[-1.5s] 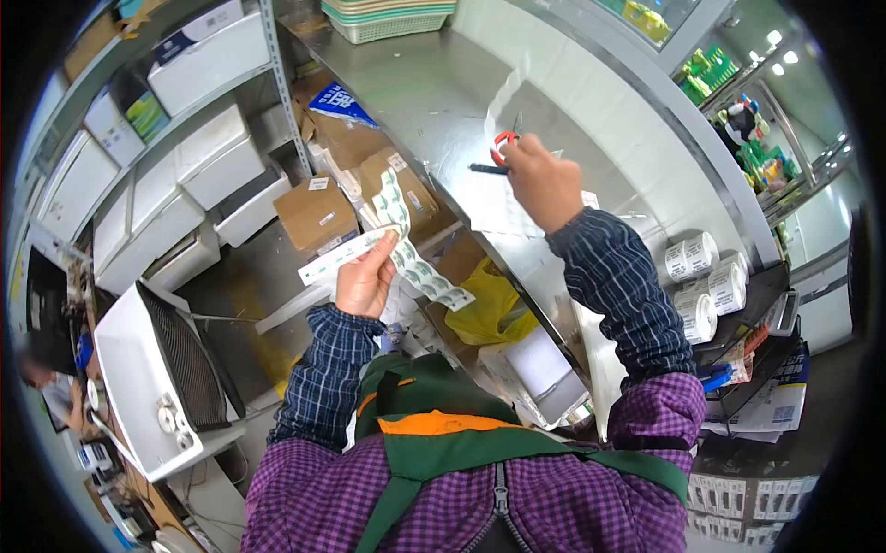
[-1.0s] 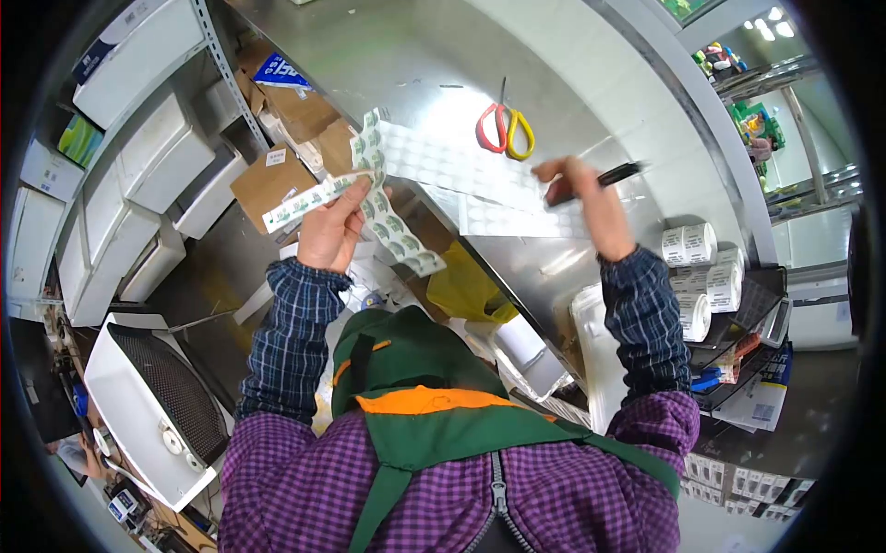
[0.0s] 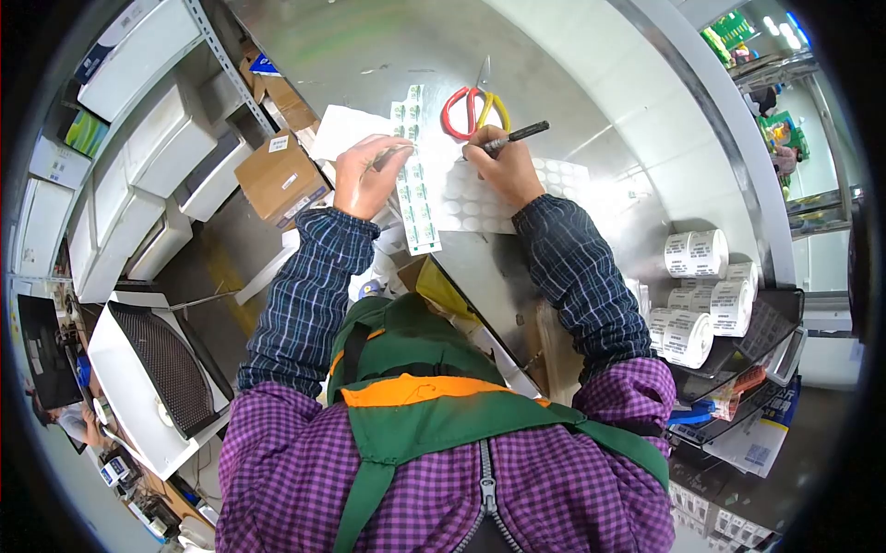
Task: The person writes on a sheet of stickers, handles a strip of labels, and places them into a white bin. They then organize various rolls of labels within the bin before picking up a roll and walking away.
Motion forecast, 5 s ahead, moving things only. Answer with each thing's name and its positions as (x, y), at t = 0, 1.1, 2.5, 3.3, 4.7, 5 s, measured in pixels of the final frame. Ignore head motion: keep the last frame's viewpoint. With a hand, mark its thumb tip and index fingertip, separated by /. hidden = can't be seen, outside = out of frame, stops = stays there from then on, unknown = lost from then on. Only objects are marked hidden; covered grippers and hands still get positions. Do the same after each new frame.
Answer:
black marker pen: (509, 138) (515, 159) (591, 162) (513, 158) (545, 181) (534, 188)
bunch of green-printed sticker sheets: (411, 169) (413, 172) (460, 194) (439, 185) (448, 183) (449, 179)
left hand: (406, 154)/(406, 146) (407, 157)/(407, 148) (457, 244)/(462, 186) (453, 230)/(443, 191) (453, 227)/(444, 189) (459, 228)/(453, 189)
right hand: (469, 150)/(473, 154) (471, 139)/(463, 137) (536, 144)/(521, 132) (467, 175)/(474, 173) (527, 168)/(517, 146) (522, 175)/(520, 155)

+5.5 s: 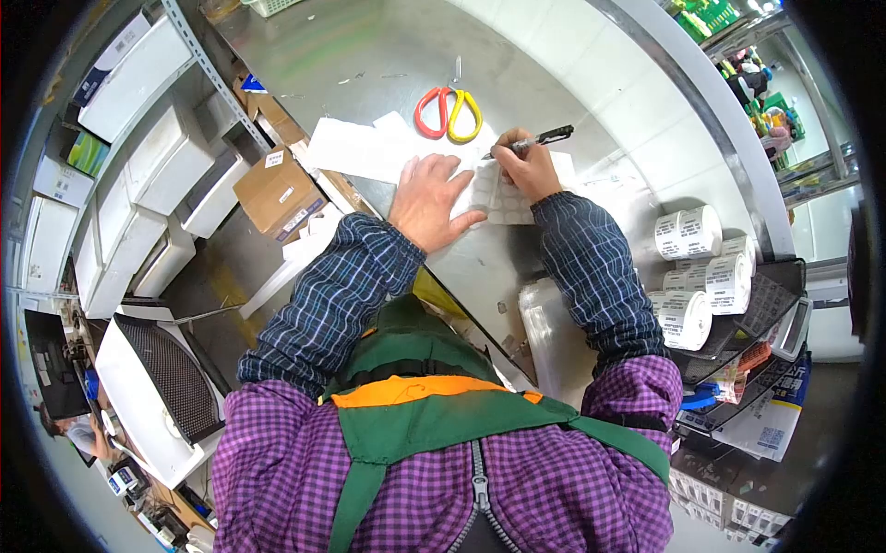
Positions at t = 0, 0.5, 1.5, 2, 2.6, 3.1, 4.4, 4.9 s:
black marker pen: (534, 141) (530, 144) (532, 144) (526, 157) (496, 161) (562, 152) (563, 167) (550, 171)
bunch of green-printed sticker sheets: (408, 159) (407, 159) (405, 160) (385, 166) (377, 172) (378, 168) (371, 171) (460, 169)
narrow green sticker strip: hidden hidden hidden hidden hidden (522, 112) (534, 133) (516, 141)
right hand: (495, 149)/(499, 154) (491, 154)/(497, 156) (494, 155)/(499, 156) (496, 145)/(494, 138) (486, 146)/(476, 134) (522, 139)/(526, 129) (537, 152)/(537, 143) (523, 158)/(522, 149)

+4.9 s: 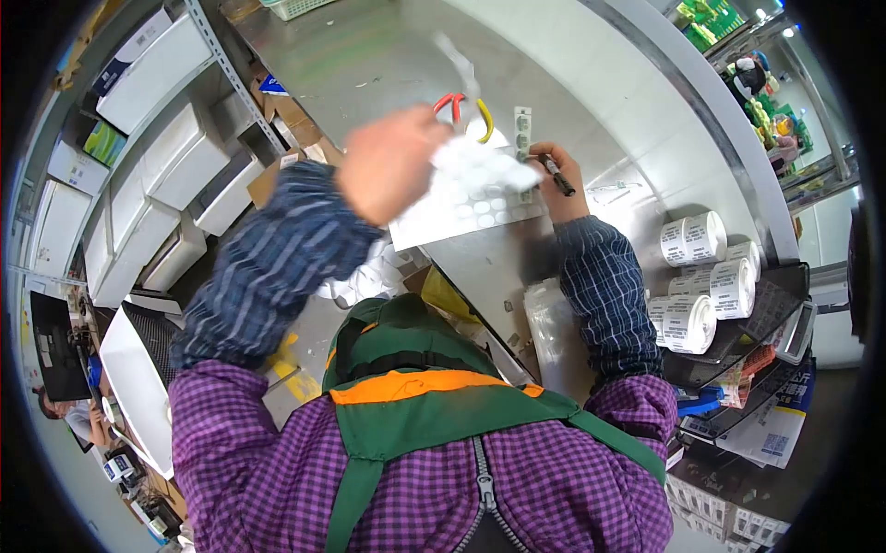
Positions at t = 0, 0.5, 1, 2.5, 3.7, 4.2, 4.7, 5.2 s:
black marker pen: (556, 174) (579, 171) (592, 169) (473, 198) hidden hidden hidden hidden
bunch of green-printed sticker sheets: (468, 166) (443, 203) (427, 209) (378, 157) (336, 236) (307, 313) (182, 395) (231, 490)
narrow green sticker strip: (523, 145) (552, 133) (571, 129) hidden hidden hidden hidden hidden
left hand: (413, 157)/(442, 137) (420, 259)/(461, 207) (399, 224)/(426, 208) (387, 155)/(384, 141) (338, 245)/(332, 201) (293, 308)/(298, 273) (175, 398)/(173, 384) (232, 498)/(228, 489)
right hand: (530, 161)/(530, 152) (553, 155)/(553, 146) (566, 146)/(568, 138) (492, 201)/(477, 180) (468, 234)/(460, 222) (414, 283)/(399, 243) (246, 362)/(247, 360) (222, 400)/(224, 396)

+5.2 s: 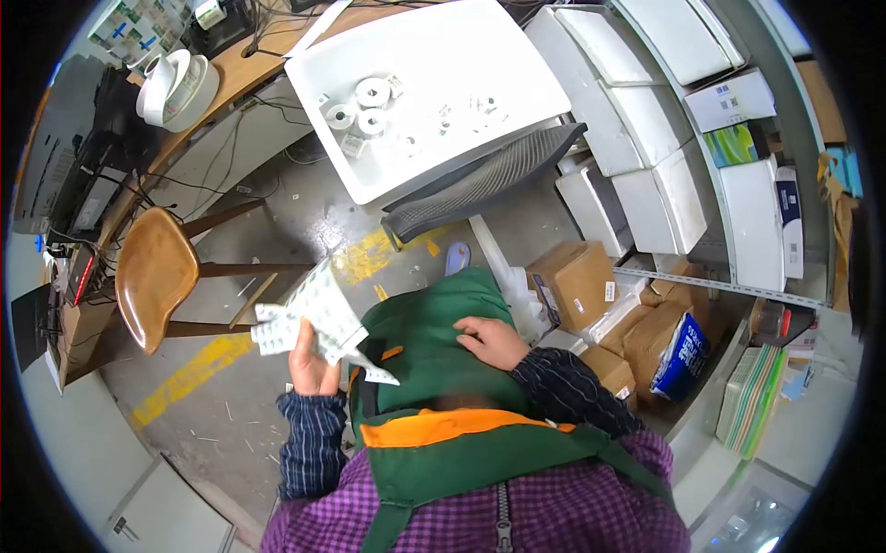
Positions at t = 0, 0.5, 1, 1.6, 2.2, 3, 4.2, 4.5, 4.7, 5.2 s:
bunch of green-printed sticker sheets: (316, 318) (365, 333) (417, 331) (463, 355) (453, 342) (454, 342) (463, 321) (463, 319) stops
small green and white label roll: (490, 108) (490, 108) (490, 108) (464, 104) (457, 93) (443, 87) (424, 53) stops
left hand: (302, 323)/(311, 301) (352, 334)/(353, 324) (404, 333)/(401, 327) (447, 361)/(444, 356) (434, 347)/(435, 341) (435, 347)/(434, 343) (444, 319)/(442, 319) (443, 316)/(441, 318) (444, 314)/(441, 315) (443, 308)/(441, 311)
right hand: (464, 337)/(462, 325) (549, 229)/(536, 235) (499, 87)/(496, 89) (473, 117)/(465, 97) (467, 107)/(458, 93) (451, 103)/(442, 117) (471, 129)/(466, 127) (473, 133)/(470, 135) stops

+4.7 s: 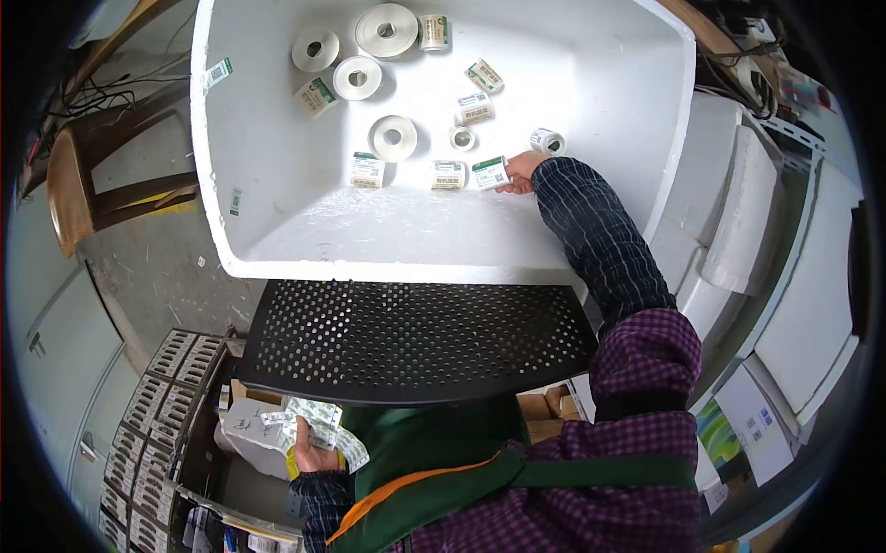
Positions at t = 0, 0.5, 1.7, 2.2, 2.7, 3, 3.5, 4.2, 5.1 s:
small green and white label roll: (548, 141) (548, 141) (548, 141) (548, 141) (545, 141) (537, 138) (517, 122) (522, 121) (511, 124)
right hand: (500, 173)/(499, 176) (503, 170)/(505, 174) (475, 147)/(464, 153) (454, 154)/(460, 176) (560, 140)/(554, 127) (554, 134)/(546, 124) (526, 124)/(510, 129) (524, 126)/(511, 142) (519, 126)/(508, 135)

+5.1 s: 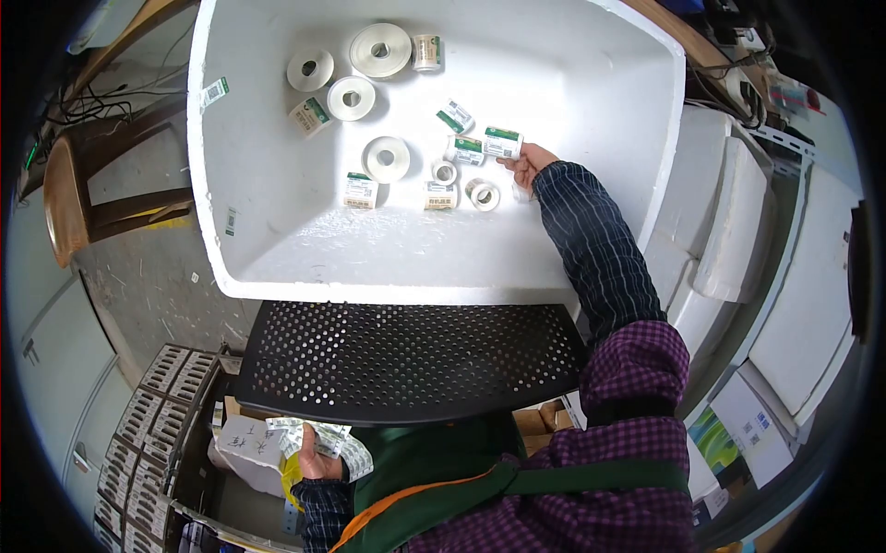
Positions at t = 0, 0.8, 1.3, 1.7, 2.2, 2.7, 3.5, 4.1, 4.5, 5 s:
bunch of green-printed sticker sheets: (323, 441) (322, 442) (320, 440) (319, 439) (319, 437) (318, 437) (320, 437) (314, 434) (223, 426) (220, 400)
green and beige label roll: (523, 191) (523, 191) (525, 183) (499, 168) (443, 161) (425, 161) (434, 157) (413, 162) (225, 346) (214, 426)
right hand: (511, 145)/(500, 155) (520, 146)/(515, 156) (510, 192)/(536, 169) (509, 189)/(499, 149) (465, 158)/(455, 150) (448, 153)/(419, 158) (446, 153)/(422, 167) (428, 156)/(409, 162) (280, 331)/(251, 289) (231, 414)/(219, 398)

